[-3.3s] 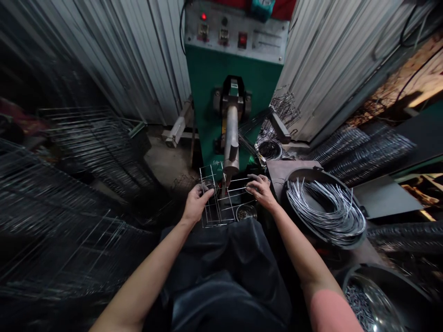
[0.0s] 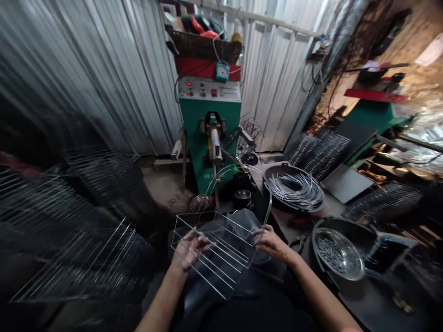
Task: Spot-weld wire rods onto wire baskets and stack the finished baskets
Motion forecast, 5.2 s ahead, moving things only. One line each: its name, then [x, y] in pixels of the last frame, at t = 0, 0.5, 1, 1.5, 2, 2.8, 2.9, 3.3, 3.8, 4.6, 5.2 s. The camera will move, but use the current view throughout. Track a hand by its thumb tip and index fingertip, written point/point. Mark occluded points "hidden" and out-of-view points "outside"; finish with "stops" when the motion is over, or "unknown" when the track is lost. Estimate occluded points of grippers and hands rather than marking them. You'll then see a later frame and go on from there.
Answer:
wire basket with arched handle: [215, 251] [220, 208] [214, 193] [212, 192] [213, 190] [214, 191] [214, 190] [214, 190] [211, 187] [212, 187] [207, 193]
left hand: [197, 228]/[199, 233] [204, 209]/[205, 208] [211, 189]/[208, 189] [209, 187]/[204, 184] [210, 183]/[206, 180] [211, 181]/[206, 180] [211, 181]/[206, 180] [211, 182]/[206, 179] [209, 179]/[204, 177] [209, 177]/[204, 176] [201, 185]/[198, 182]
right hand: [255, 249]/[251, 248] [242, 209]/[239, 215] [237, 175]/[238, 173] [227, 178]/[229, 181] [223, 179]/[225, 180] [222, 178]/[224, 180] [222, 178]/[224, 180] [231, 180]/[234, 182] [225, 178]/[229, 180] [224, 176]/[229, 177] [226, 179]/[225, 171]

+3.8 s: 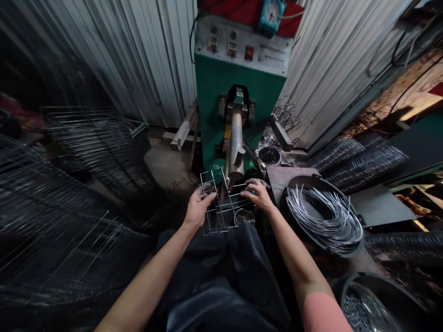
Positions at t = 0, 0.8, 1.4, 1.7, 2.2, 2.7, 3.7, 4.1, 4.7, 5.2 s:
wire basket with arched handle: [219, 201] [220, 200] [212, 210] [200, 218] [192, 290] outside [217, 300] [223, 300] [223, 302] [225, 304]
left hand: [217, 193]/[212, 184] [218, 188]/[212, 181] [205, 198]/[202, 190] [188, 212]/[187, 201] [156, 222]/[151, 190] [201, 213]/[205, 204] [216, 198]/[223, 194] [215, 196]/[221, 193] stops
right hand: [240, 192]/[245, 194] [239, 186]/[245, 189] [240, 194]/[242, 183] [252, 201]/[251, 193] [219, 237]/[223, 218] [264, 209]/[257, 198] [241, 198]/[233, 191] [239, 194]/[232, 190] [238, 195]/[233, 192] [239, 194]/[237, 196]

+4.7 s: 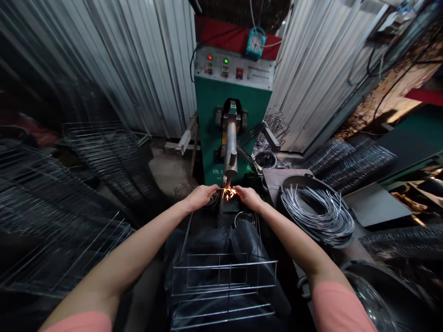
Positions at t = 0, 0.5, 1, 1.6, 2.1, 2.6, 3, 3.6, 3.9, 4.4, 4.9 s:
wire basket with arched handle: [224, 286] [226, 286] [227, 283] [226, 286] [227, 287] [224, 282] [219, 289] [221, 289] [217, 276] [218, 268] [204, 265]
left hand: [216, 192]/[220, 192] [216, 190]/[218, 192] [217, 190]/[219, 192] [216, 190]/[218, 192] [216, 190]/[218, 192] [216, 190]/[218, 192] [216, 196]/[216, 195] [184, 271]/[186, 273] [191, 261]/[186, 258] [205, 269]/[196, 258] [197, 272]/[175, 262]
right hand: [235, 192]/[230, 190] [236, 191]/[234, 193] [237, 189]/[240, 197] [238, 189]/[241, 197] [237, 189]/[240, 197] [238, 189]/[240, 197] [244, 204]/[241, 205] [265, 211]/[261, 205] [283, 226]/[280, 216] [347, 304]/[348, 304] [361, 321]/[352, 318]

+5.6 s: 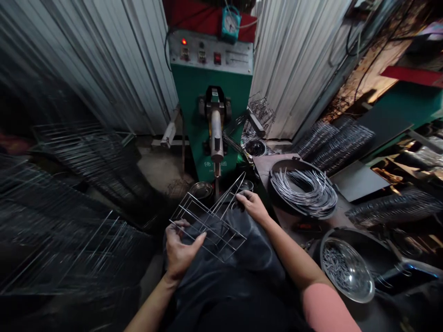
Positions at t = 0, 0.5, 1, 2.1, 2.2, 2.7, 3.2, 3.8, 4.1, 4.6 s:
wire basket with arched handle: [207, 227] [204, 219] [204, 212] [203, 207] [202, 207] [199, 208] [197, 205] [210, 222] [204, 224] [205, 220]
small metal wire piece: [237, 195] [228, 185] [223, 180] hidden hidden hidden hidden hidden hidden hidden
left hand: [201, 231]/[183, 224] [199, 222]/[183, 217] [198, 214]/[183, 212] [200, 207]/[185, 207] [201, 207]/[186, 208] [198, 208]/[182, 210] [196, 206]/[180, 208] [205, 272]/[217, 263] [197, 260]/[209, 259] [203, 261]/[198, 260]
right hand: [237, 194]/[238, 202] [227, 183]/[228, 189] [222, 178]/[225, 184] [223, 194]/[223, 201] [225, 204]/[225, 210] [223, 202]/[221, 207] [220, 201]/[219, 208] [235, 192]/[229, 201] [236, 193]/[227, 203] [313, 235]/[316, 238]

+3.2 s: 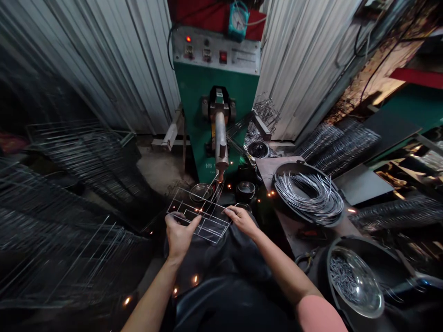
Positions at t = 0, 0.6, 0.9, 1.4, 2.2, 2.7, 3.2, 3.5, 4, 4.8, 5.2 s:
wire basket with arched handle: [199, 214] [212, 227] [203, 230] [203, 226] [204, 224] [198, 224] [199, 223] [203, 224] [202, 222] [204, 216] [204, 215]
small metal wire piece: hidden hidden hidden hidden hidden [256, 228] [230, 195] [231, 193] [227, 189] [224, 183] hidden
left hand: [199, 215]/[182, 216] [208, 287]/[221, 278] [199, 274]/[212, 272] [205, 276]/[200, 276] [201, 227]/[190, 230] [195, 227]/[184, 229] [196, 224]/[184, 227] [199, 224]/[188, 227] [199, 220]/[188, 223] [198, 211]/[188, 217] [199, 211]/[189, 217]
right hand: [224, 211]/[223, 217] [242, 204]/[235, 213] [243, 205]/[233, 215] [321, 246]/[324, 249] [324, 250]/[321, 250] [257, 227]/[258, 231] [232, 195]/[234, 203] [231, 193]/[231, 200] [228, 187]/[227, 195] [225, 181]/[226, 188] [227, 190]/[225, 197]

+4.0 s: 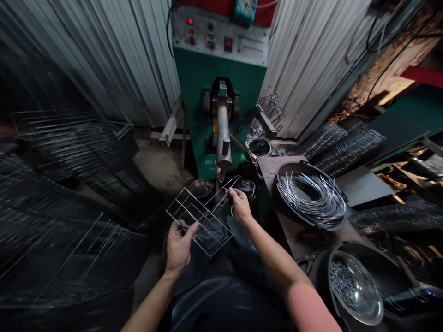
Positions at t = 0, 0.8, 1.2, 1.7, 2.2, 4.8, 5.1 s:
wire basket with arched handle: [200, 221] [202, 215] [202, 214] [196, 212] [195, 210] hidden hidden
left hand: [198, 222]/[186, 224] [197, 212]/[186, 218] [198, 212]/[187, 219] [196, 213]/[185, 219] [195, 212]/[184, 216] [49, 303]/[26, 300] outside
right hand: [229, 187]/[228, 195] [226, 181]/[227, 188] [228, 191]/[226, 198] [224, 214]/[218, 215] [221, 215]/[216, 215] [250, 226]/[248, 219] [247, 219]/[246, 217]

